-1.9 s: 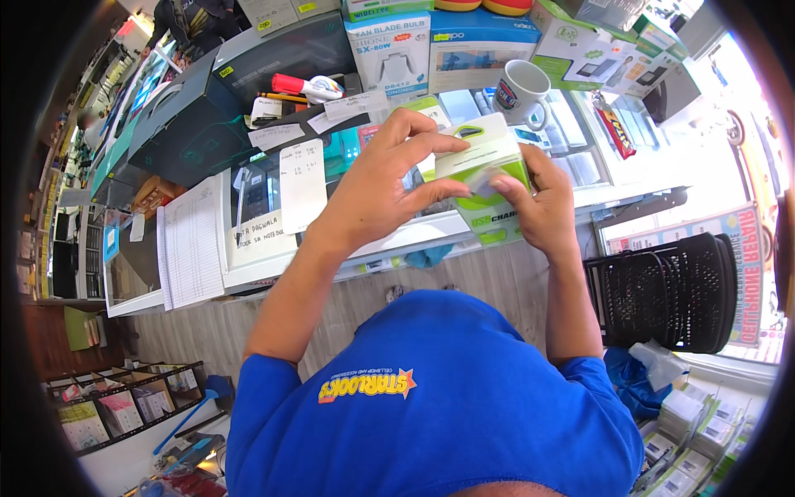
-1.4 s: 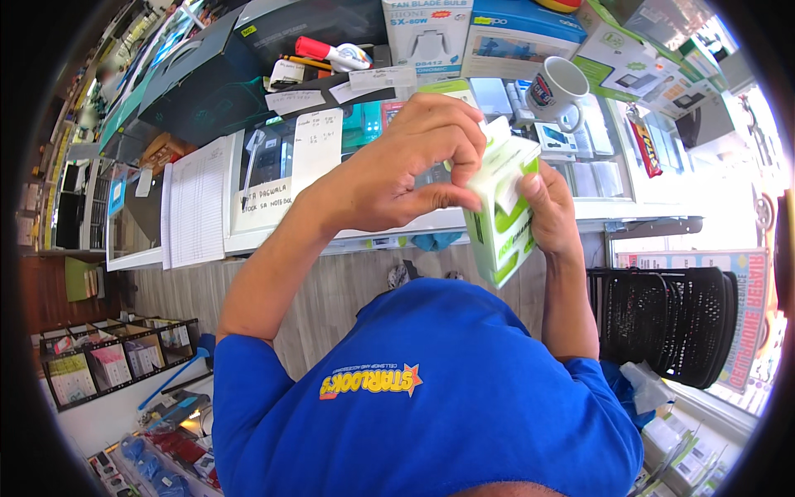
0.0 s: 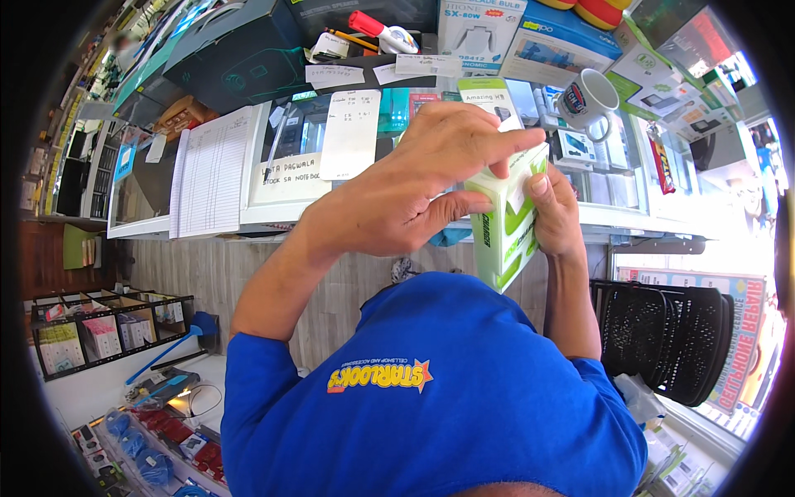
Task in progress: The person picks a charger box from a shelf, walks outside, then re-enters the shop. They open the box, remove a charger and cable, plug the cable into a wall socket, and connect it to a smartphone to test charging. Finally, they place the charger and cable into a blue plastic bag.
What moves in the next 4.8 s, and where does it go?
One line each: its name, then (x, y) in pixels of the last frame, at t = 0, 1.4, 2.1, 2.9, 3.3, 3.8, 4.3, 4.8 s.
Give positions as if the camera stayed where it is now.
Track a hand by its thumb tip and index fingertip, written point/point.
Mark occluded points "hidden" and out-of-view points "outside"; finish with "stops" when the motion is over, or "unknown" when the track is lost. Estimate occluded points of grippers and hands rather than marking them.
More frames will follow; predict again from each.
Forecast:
green and white charger box: (507, 214) (497, 209) (519, 168) (439, 198) (461, 198) (460, 189) (466, 188) (463, 167)
white USB charger adapter: hidden (497, 195) (523, 153) (452, 172) (458, 172) (465, 172) (466, 174) hidden
left hand: (494, 213)/(538, 148) (436, 193)/(451, 190) (416, 190)/(422, 177) (379, 163)/(376, 158) (250, 132)/(266, 133) (290, 105)/(284, 129) (283, 84)/(289, 84) (424, 145)/(418, 144)
right hand: (531, 175)/(501, 161) (509, 180)/(486, 168) (540, 146)/(523, 136) (481, 162)/(450, 147) (487, 154)/(451, 150) (482, 160)/(460, 151) (477, 163)/(466, 155) (448, 165)/(462, 125)

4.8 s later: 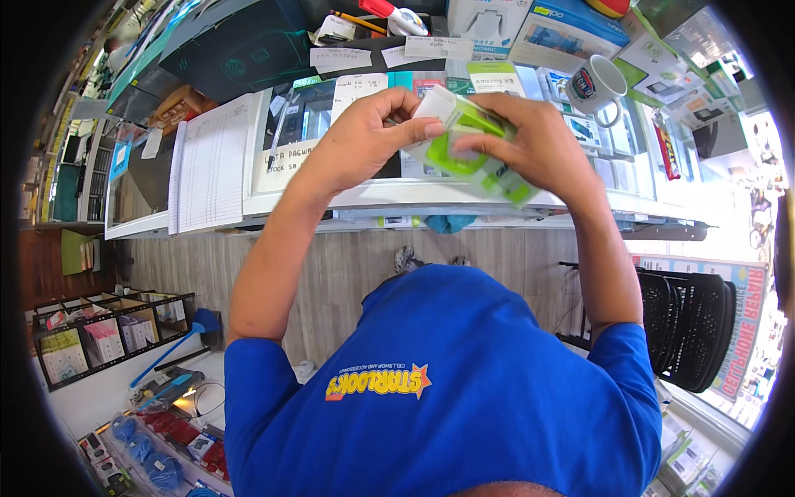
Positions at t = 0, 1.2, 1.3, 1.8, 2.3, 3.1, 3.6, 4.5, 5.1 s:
green and white charger box: (478, 149) (513, 120) stops
lime green plastic tray: (466, 143) (359, 103) (375, 96) (365, 115) (374, 108) (408, 61) (392, 55) (326, 56) (352, 70)
white USB charger adapter: hidden (329, 107) (338, 101) (356, 92) (398, 94) (461, 103) (450, 95) (444, 111) hidden
white USB cable: hidden (398, 93) (398, 96) (399, 113) (399, 129) (387, 105) (361, 96) (356, 112) hidden
left hand: (438, 126)/(429, 126) (297, 111)/(324, 96) (293, 115)/(317, 100) (292, 93)/(316, 84) (284, 95)/(315, 77) (343, 108)/(368, 91) (317, 101)/(351, 85) (298, 115)/(329, 92) (330, 99)/(352, 89)
right hand: (463, 146)/(475, 106) (484, 88)/(491, 66) (436, 100)/(429, 64) (366, 113)/(362, 76) (422, 86)/(435, 48) (435, 81)/(426, 89) (422, 70)/(401, 85) (406, 110)/(404, 114) (505, 87)/(501, 90)

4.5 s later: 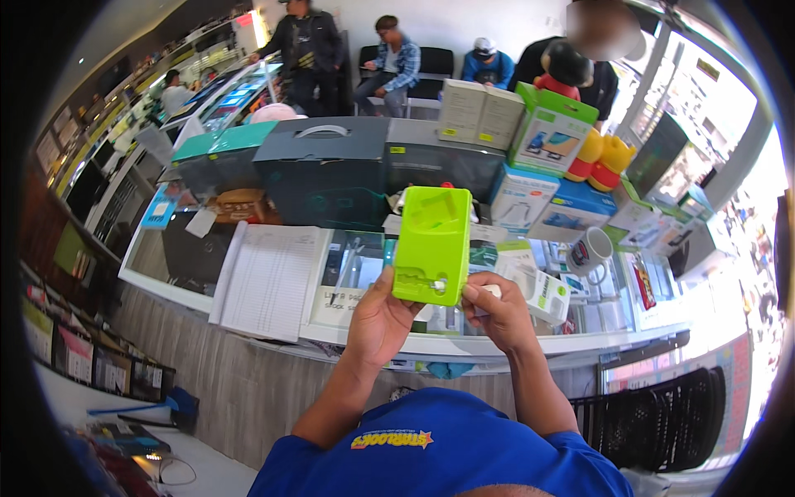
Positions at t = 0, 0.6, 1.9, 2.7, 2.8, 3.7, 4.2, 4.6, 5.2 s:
white USB charger adapter: (492, 292) hidden (624, 380) hidden hidden hidden (695, 432) (670, 397) (617, 382)
white USB cable: (429, 283) hidden (573, 363) (681, 431) (685, 435) (714, 434) (704, 415) (674, 378) (605, 370)
left hand: (382, 274)/(411, 262) (392, 259)/(410, 254) (572, 363)/(573, 355) (686, 426)/(689, 425) (690, 428)/(691, 428) (719, 425)/(716, 432) (706, 413)/(704, 413) (677, 367)/(674, 377) (612, 350)/(607, 361)
right hand: (468, 289)/(461, 290) (531, 271)/(527, 272) (619, 365)/(609, 352) (685, 437)/(677, 437) (688, 440)/(681, 440) (709, 442)/(708, 435) (699, 419)/(697, 417) (667, 388)/(664, 385) (605, 372)/(613, 364)

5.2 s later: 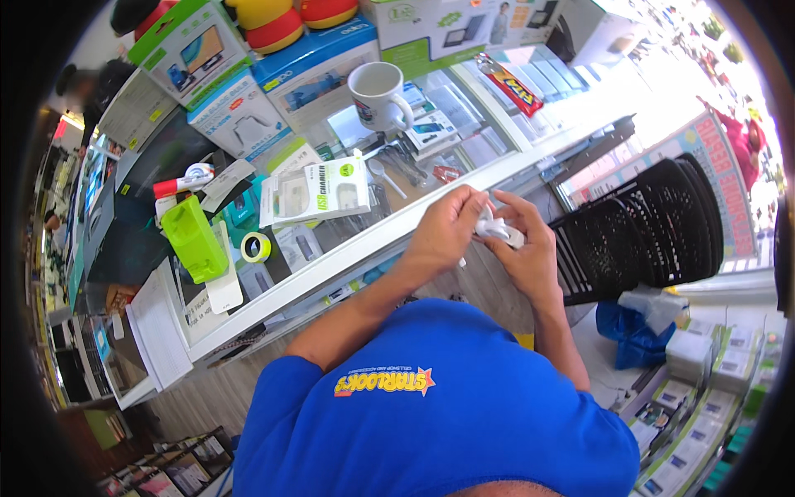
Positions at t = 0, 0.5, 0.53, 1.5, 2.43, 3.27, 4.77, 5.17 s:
white USB charger adapter: (512, 237) (561, 248) (564, 245) (638, 229) (608, 286) (570, 377) (584, 384) (615, 375)
white USB cable: (487, 226) (534, 217) (538, 218) (504, 187) (569, 301) (512, 352) (515, 363) (568, 349)
left hand: (483, 196)/(489, 210) (525, 233)/(525, 206) (528, 235)/(529, 209) (192, 255)/(203, 244) (593, 281)/(581, 277) (551, 358)/(541, 350) (577, 359)/(556, 367) (603, 340)/(581, 348)
right hand: (485, 232)/(495, 215) (560, 215)/(543, 233) (566, 213)/(546, 227) (639, 209)/(628, 198) (599, 281)/(604, 274) (560, 375)/(577, 364) (574, 391)/(587, 381) (604, 380)/(623, 369)

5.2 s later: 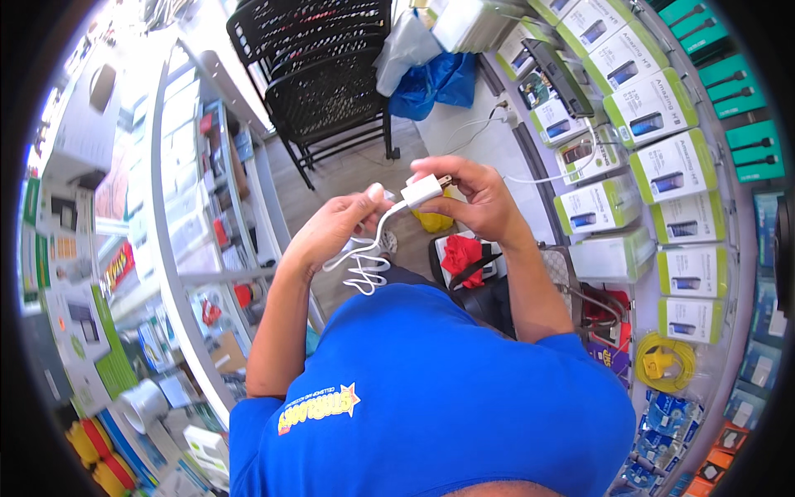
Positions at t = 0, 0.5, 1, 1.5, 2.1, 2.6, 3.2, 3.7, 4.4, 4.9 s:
white USB charger adapter: (422, 191) (420, 130) (351, 83) (354, 73) (436, 113) (574, 279) (582, 248) (526, 256) (475, 143) (464, 188)
white USB cable: (366, 258) (389, 163) (328, 121) (329, 104) (404, 122) (551, 275) (569, 253) (508, 237) (366, 103) (288, 130)
white charger with attached cable: (511, 117) (511, 117) (506, 132) (483, 138) (668, 290) (673, 320) (583, 281) (580, 271) stops
left hand: (376, 190)/(388, 211) (420, 121)/(420, 140) (347, 81)/(354, 99) (351, 71)/(356, 89) (435, 111)/(438, 124) (586, 275)/(586, 279) (599, 250)/(600, 256) (528, 264)/(545, 246) (272, 40)/(272, 30) (101, 82)/(101, 82)
right hand: (425, 209)/(416, 179) (446, 122)/(440, 109) (513, 130)/(504, 135) (484, 145)/(478, 146) (663, 314)/(656, 300) (668, 332)/(672, 321) (574, 298)/(565, 281) (522, 283)/(535, 263) (481, 145)/(468, 140) (472, 182)/(458, 184)

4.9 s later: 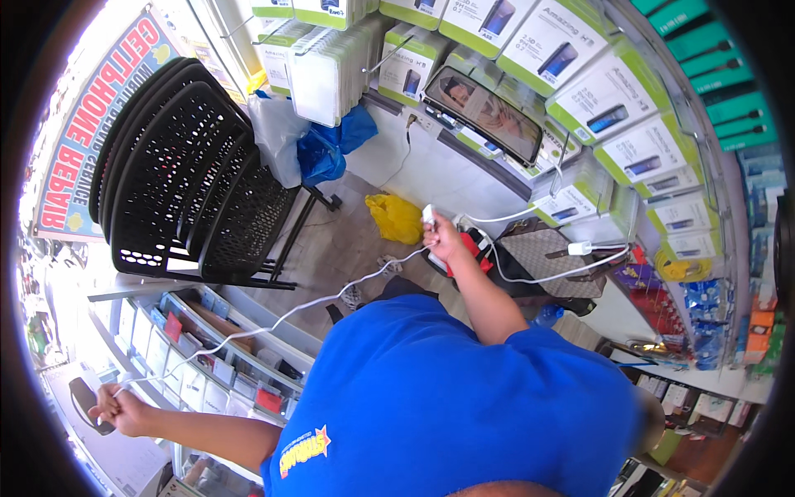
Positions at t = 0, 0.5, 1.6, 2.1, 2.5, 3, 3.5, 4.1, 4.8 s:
white USB charger adapter: (429, 215) (410, 170) hidden hidden hidden hidden (398, 148) stops
white USB cable: (267, 327) (279, 252) (309, 243) (217, 269) (278, 272) (310, 266) (274, 260) (339, 209) (301, 256)
black smartphone in clear case: hidden hidden hidden hidden hidden hidden (200, 332) (204, 255) (217, 234)
left hand: (93, 411)/(94, 412) (72, 302)/(72, 288) (221, 294)/(227, 281) unknown
right hand: (433, 209)/(423, 219) (423, 178)/(414, 183) (407, 172)/(399, 167) (205, 267)/(213, 284) (241, 272)/(253, 289) (252, 255)/(260, 273) (225, 213)/(205, 234) (252, 234)/(244, 222) (267, 212)/(264, 215)

